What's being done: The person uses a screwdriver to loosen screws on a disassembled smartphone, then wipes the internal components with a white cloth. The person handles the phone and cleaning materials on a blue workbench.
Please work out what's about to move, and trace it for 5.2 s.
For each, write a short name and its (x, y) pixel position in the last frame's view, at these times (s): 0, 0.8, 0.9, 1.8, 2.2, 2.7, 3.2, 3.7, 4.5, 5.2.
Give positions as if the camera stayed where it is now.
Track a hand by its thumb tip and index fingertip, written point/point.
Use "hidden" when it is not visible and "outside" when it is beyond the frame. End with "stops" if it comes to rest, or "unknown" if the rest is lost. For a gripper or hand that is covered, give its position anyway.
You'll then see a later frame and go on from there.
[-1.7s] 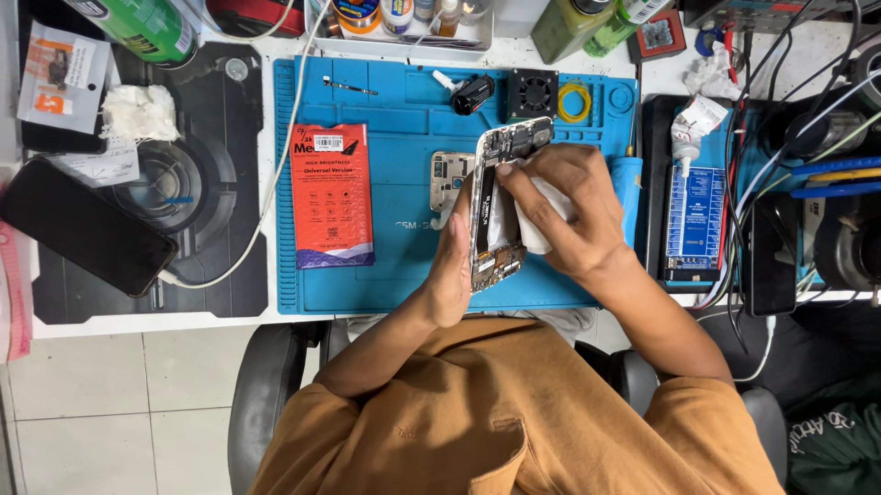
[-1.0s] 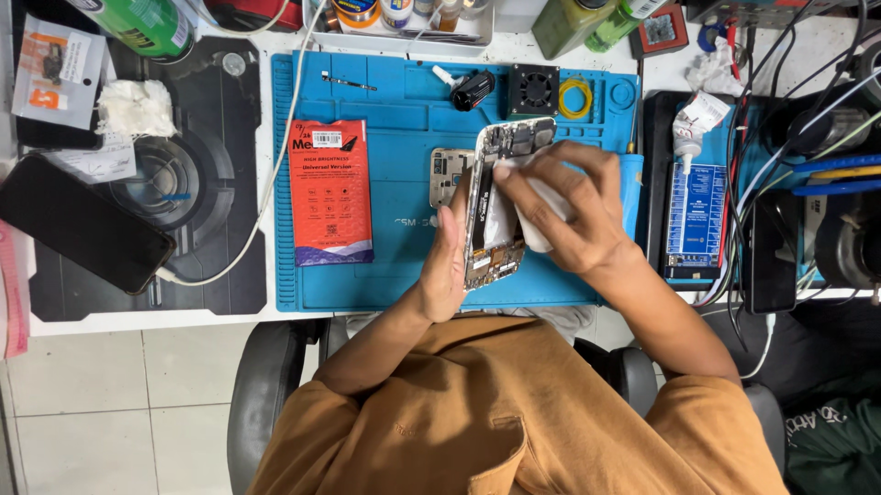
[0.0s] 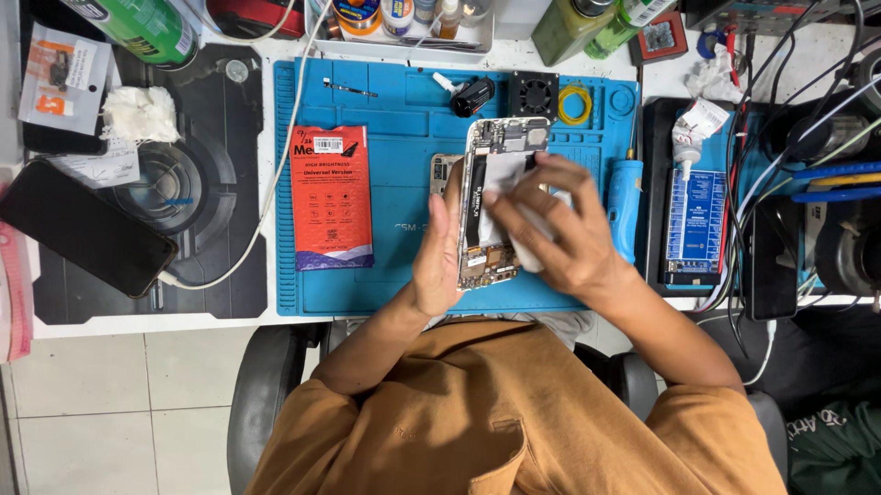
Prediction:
disassembled smartphone chassis: (498, 201) (499, 202) (493, 199) (494, 201) (495, 198) (502, 197) (505, 193) (467, 179) (454, 179) (457, 180)
white wiping cloth: (531, 231) (526, 227) (519, 240) (518, 241) (520, 242) (529, 248) (534, 241) (591, 161) outside (540, 3)
left hand: (429, 202)/(483, 156) (428, 197)/(483, 152) (424, 193)/(481, 150) (425, 194)/(478, 151) (424, 193)/(479, 151) (425, 193)/(488, 149) (429, 185)/(494, 143) (404, 165)/(470, 135) (408, 167)/(459, 134) (413, 167)/(464, 137)
right hand: (500, 214)/(489, 189) (510, 224)/(492, 185) (506, 228)/(484, 193) (504, 237)/(486, 198) (502, 246)/(482, 206) (512, 253)/(493, 211) (518, 238)/(498, 209) (574, 162)/(567, 142) (565, 0)/outside (576, 20)/outside

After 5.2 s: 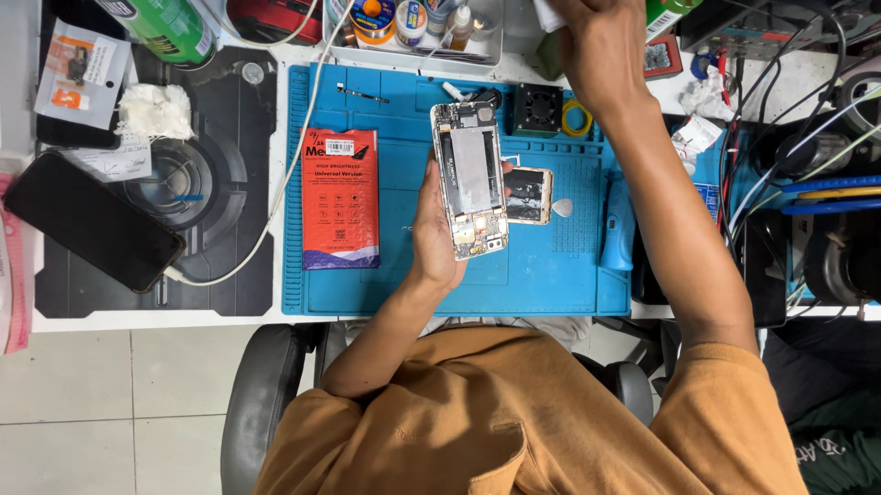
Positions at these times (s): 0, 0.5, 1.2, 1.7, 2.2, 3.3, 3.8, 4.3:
disassembled smartphone chassis: (469, 179) (465, 175) (480, 180) (482, 180) (494, 190) (491, 187) (495, 187) (503, 189)
white wiping cloth: (549, 14) (578, 41) (546, 169) (490, 188) (507, 222) (509, 231) (507, 238) (508, 241)
left hand: (428, 165)/(477, 138) (414, 165)/(474, 138) (429, 174)/(477, 150) (427, 175)/(475, 148) (423, 182)/(480, 145) (403, 186)/(470, 140) (406, 193)/(478, 145) (406, 212)/(503, 161)
right hand: (583, 31)/outside (596, 46)/(578, 40) (502, 186)/(528, 169) (502, 203)/(479, 176) (507, 235)/(494, 219) (507, 248)/(507, 230) (499, 248)/(500, 233) (496, 245)/(494, 237)

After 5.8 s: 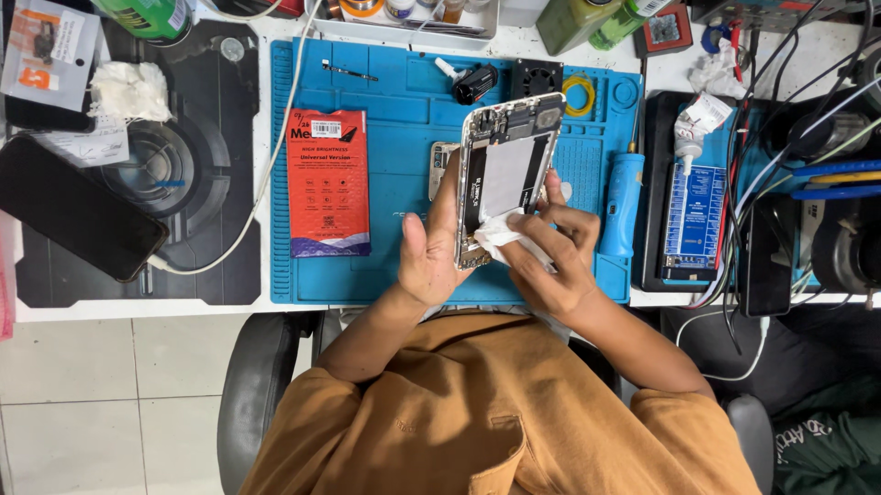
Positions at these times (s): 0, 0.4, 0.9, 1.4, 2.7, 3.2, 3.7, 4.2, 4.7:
disassembled smartphone chassis: (504, 179) (499, 175) (498, 167) (488, 164) (494, 174) (507, 185) stops
white wiping cloth: (509, 238) (509, 235) (510, 228) (501, 223) (501, 218) (505, 231) (505, 237) (511, 232) (507, 240)
left hand: (400, 215)/(485, 144) (388, 201)/(480, 137) (391, 180)/(492, 128) (385, 178)/(478, 123) (391, 164)/(489, 126) (402, 174)/(494, 136) (392, 180)/(509, 138) (394, 189)/(500, 140) (392, 182)/(509, 145)
right hand: (505, 231)/(496, 234) (506, 239)/(491, 230) (519, 237)/(498, 216) (512, 240)/(490, 210) (518, 235)/(494, 204) (519, 237)/(498, 219) (510, 245)/(502, 230) (523, 252)/(506, 224) (528, 254)/(508, 230)

